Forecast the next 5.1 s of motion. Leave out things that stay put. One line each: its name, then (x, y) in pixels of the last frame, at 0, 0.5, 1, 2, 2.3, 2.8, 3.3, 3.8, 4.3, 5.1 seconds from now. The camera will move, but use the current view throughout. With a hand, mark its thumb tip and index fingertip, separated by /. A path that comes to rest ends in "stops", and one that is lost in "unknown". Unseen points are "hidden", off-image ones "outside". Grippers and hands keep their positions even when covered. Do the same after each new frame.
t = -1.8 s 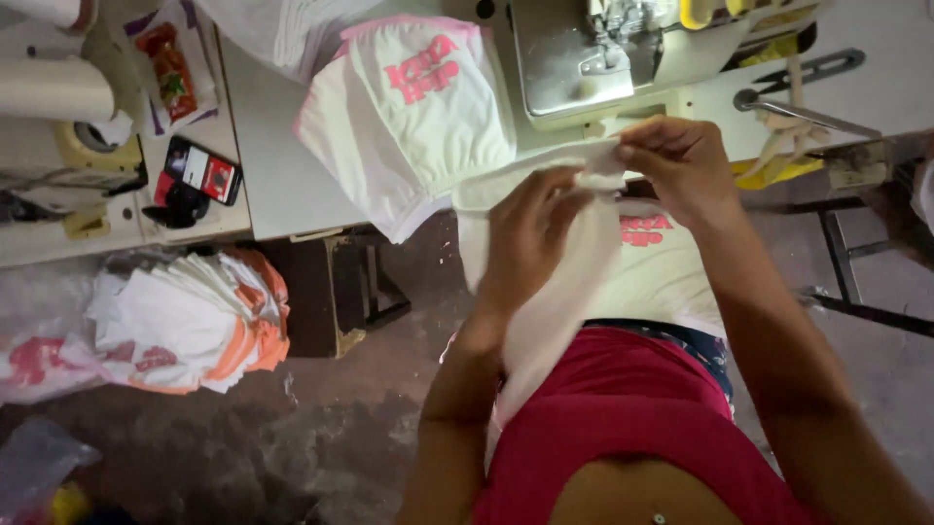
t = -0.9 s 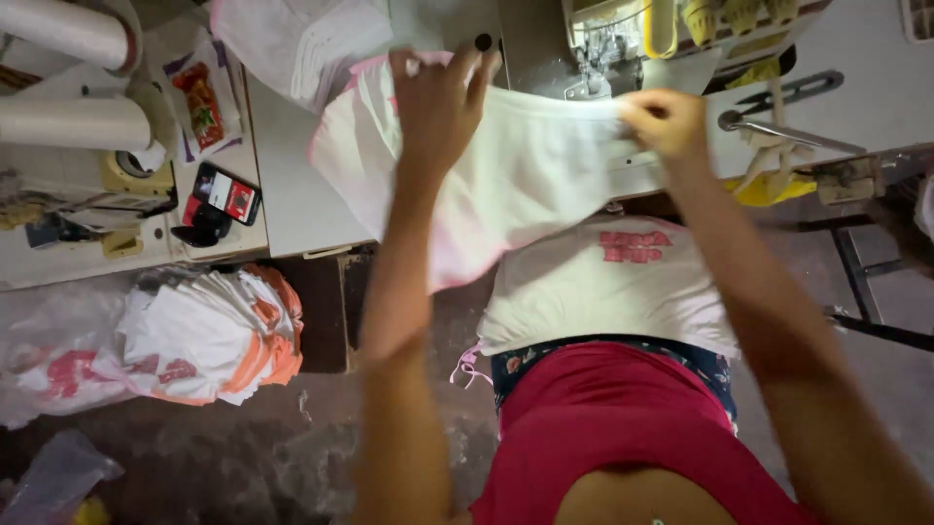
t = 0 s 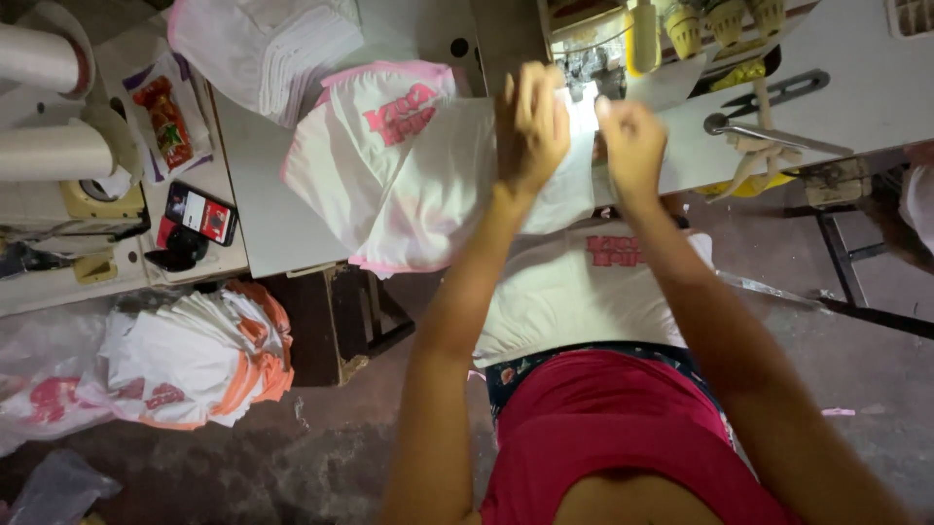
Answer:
white shorts with pink trim: (464, 182) (472, 179) (504, 166) (477, 155) (498, 158) (508, 163) (504, 162) (499, 165) (479, 131) (463, 131)
left hand: (557, 99)/(559, 93) (557, 118)/(584, 112) (525, 38)/(532, 23) (567, 115)/(540, 72) (584, 216)/(591, 208) (579, 234)/(598, 233) (586, 239)/(590, 239) (576, 231)/(588, 208) (532, 153)/(562, 122) (530, 123)/(517, 86)
right hand: (600, 113)/(597, 123) (589, 180)/(597, 200) (592, 193)/(598, 203) (584, 159)/(592, 166) (609, 203)/(586, 206) (603, 241)/(593, 226) (602, 227)/(601, 227) (600, 225)/(601, 225) (587, 135)/(597, 149) (569, 132)/(562, 160)

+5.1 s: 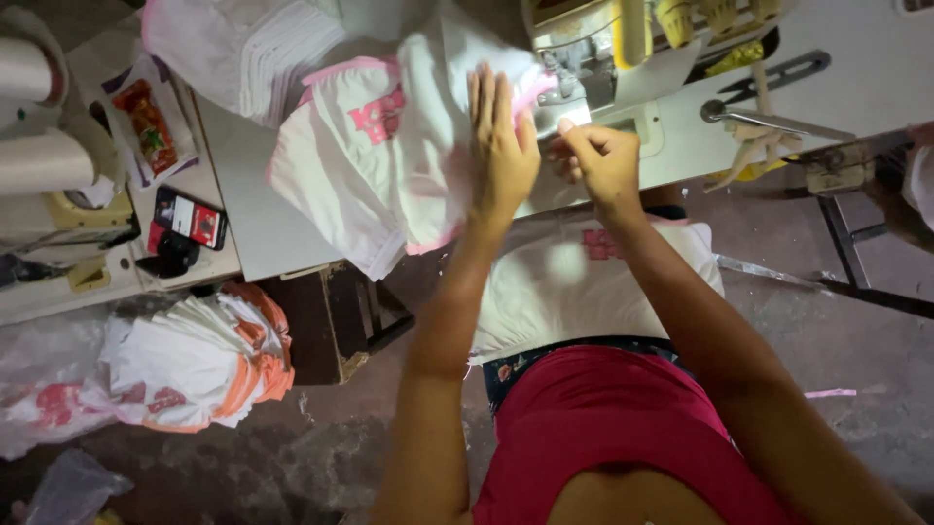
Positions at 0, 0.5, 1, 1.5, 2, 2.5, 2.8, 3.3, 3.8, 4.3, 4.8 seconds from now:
white shorts with pink trim: (450, 124) (476, 186) (492, 170) (563, 179) (577, 186) (550, 276) (515, 256) (567, 201) (283, 202) (363, 180) (363, 180)
left hand: (519, 113)/(504, 74) (566, 226)/(538, 179) (549, 173)/(549, 133) (553, 203)/(545, 196) (559, 191)/(547, 187) (530, 173)/(524, 151) (538, 194)/(528, 177) (412, 295)/(395, 304) (139, 258)/(126, 251) (394, 288)/(377, 277) (497, 351)/(500, 340)
right hand: (559, 122)/(553, 151) (565, 156)/(560, 177) (605, 136)/(603, 169) (660, 155)/(660, 157) (672, 134)/(684, 145) (513, 431)/(490, 422) (564, 224)/(576, 203) (730, 184)/(721, 159) (430, 89)/(419, 101) (514, 230)/(489, 217) (708, 346)/(706, 328)

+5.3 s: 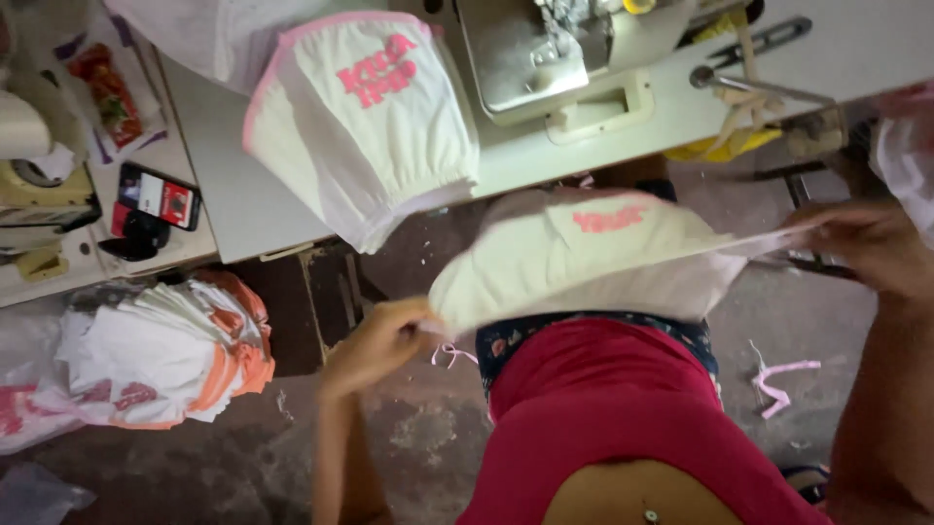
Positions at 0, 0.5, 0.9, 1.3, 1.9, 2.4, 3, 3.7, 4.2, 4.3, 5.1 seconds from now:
white shorts with pink trim: (591, 260) (531, 267) (509, 239) (546, 164) (462, 152) (460, 140) (461, 139) (473, 135) (465, 123) (459, 112) (489, 86)
left hand: (442, 335)/(435, 341) (545, 189)/(534, 182) (572, 175)/(561, 167) (445, 132)/(431, 127) (544, 54)/(543, 56) (540, 67)/(552, 61) (523, 39)/(546, 44) (497, 60)/(509, 54) (552, 70)/(519, 24) (538, 46)/(511, 2) (548, 162)/(582, 122)
right hand: (787, 237)/(786, 222) (564, 150)/(572, 138) (573, 171)/(576, 153) (682, 92)/(683, 90) (586, 51)/(590, 73) (568, 121)/(573, 131) (577, 144)/(582, 152) (577, 163)/(604, 186) (585, 178)/(583, 188) (580, 158)/(580, 170) (587, 136)/(593, 152)

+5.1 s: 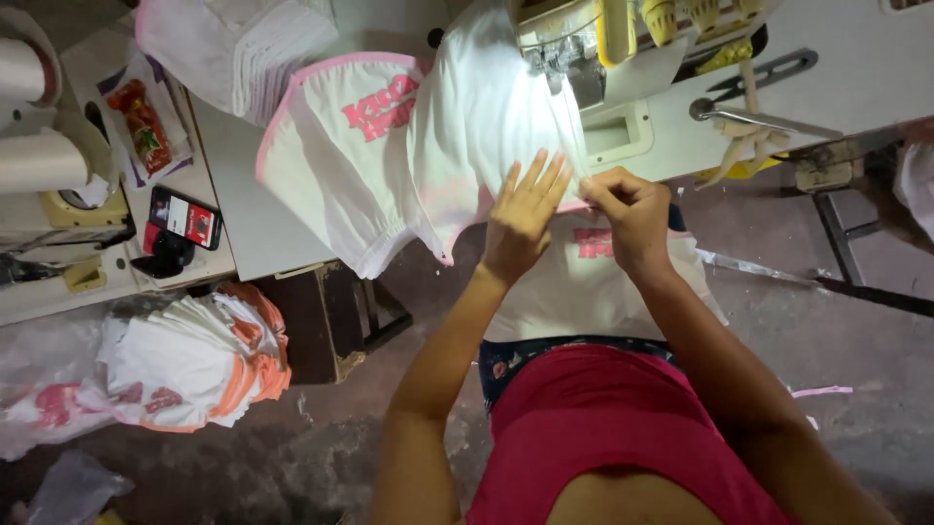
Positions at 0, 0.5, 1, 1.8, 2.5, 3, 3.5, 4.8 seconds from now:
white shorts with pink trim: (489, 124) (467, 93) (470, 118) (565, 158) (502, 290) (534, 228) (248, 183) (345, 150)
left hand: (540, 203)/(572, 167) (505, 98)/(527, 76) (511, 147)/(496, 112) (559, 196)/(531, 153) (511, 222)/(479, 217) (384, 304)/(367, 324) (154, 260)/(123, 248) (469, 320)/(466, 316)
right hand: (577, 180)/(582, 196) (555, 105)/(587, 143) (528, 136)/(522, 155) (621, 113)/(613, 130) (544, 203)/(547, 200) (674, 197)/(724, 170) (430, 115)/(416, 123) (712, 332)/(695, 319)

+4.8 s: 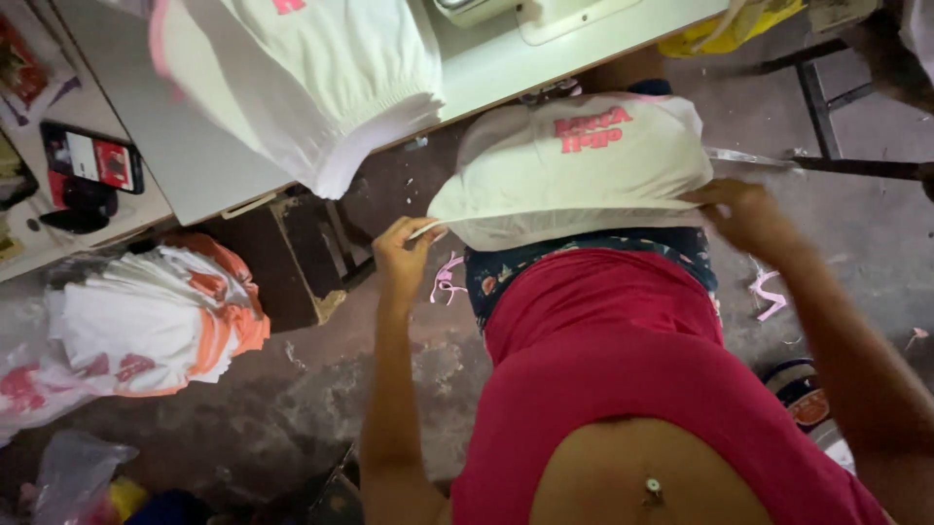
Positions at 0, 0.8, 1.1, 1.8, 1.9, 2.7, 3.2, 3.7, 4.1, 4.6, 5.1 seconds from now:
white shorts with pink trim: (572, 172) (499, 158) (463, 146) (411, 62) (405, 65) (406, 49) (441, 34) (422, 49) (414, 37) (413, 14) (434, 13)
left hand: (444, 228)/(439, 224) (513, 71)/(495, 67) (517, 65)/(502, 64) outside outside outside outside outside outside outside (560, 69)/(542, 30)
right hand: (702, 207)/(684, 197) (527, 50)/(518, 27) (534, 48)/(526, 39) outside outside (539, 35)/(543, 42) (548, 47)/(551, 66) (549, 54)/(543, 55) (553, 63)/(555, 71) (533, 26)/(538, 26) (542, 62)/(552, 62)

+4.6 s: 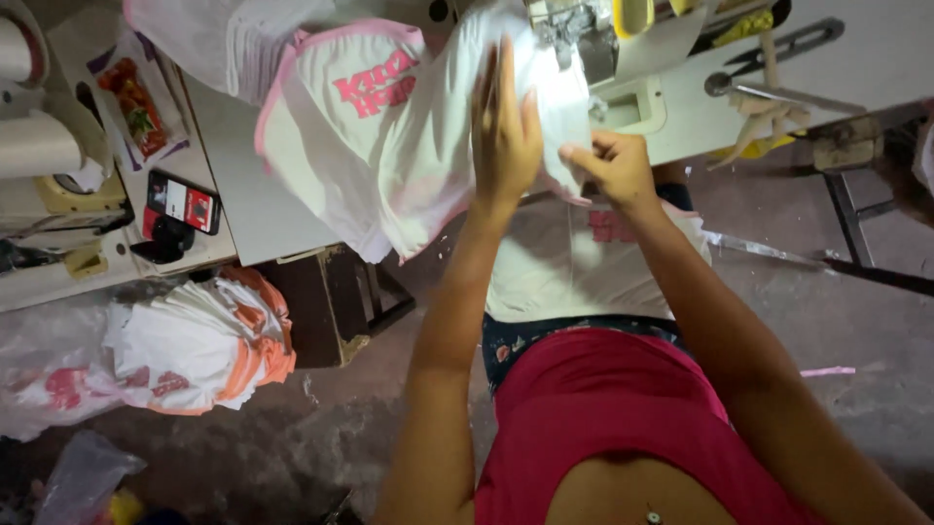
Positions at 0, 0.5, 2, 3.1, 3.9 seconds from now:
white shorts with pink trim: (467, 131) (484, 134) (487, 134) (473, 115) (451, 101)
left hand: (531, 89)/(509, 45) (585, 188)/(572, 159) (580, 218)/(588, 210) (510, 155)/(544, 116) (495, 77)/(498, 34)
right hand: (567, 147)/(571, 147) (570, 179)/(579, 180) (596, 222)/(593, 198) (568, 120)/(575, 134) (564, 103)/(564, 140)

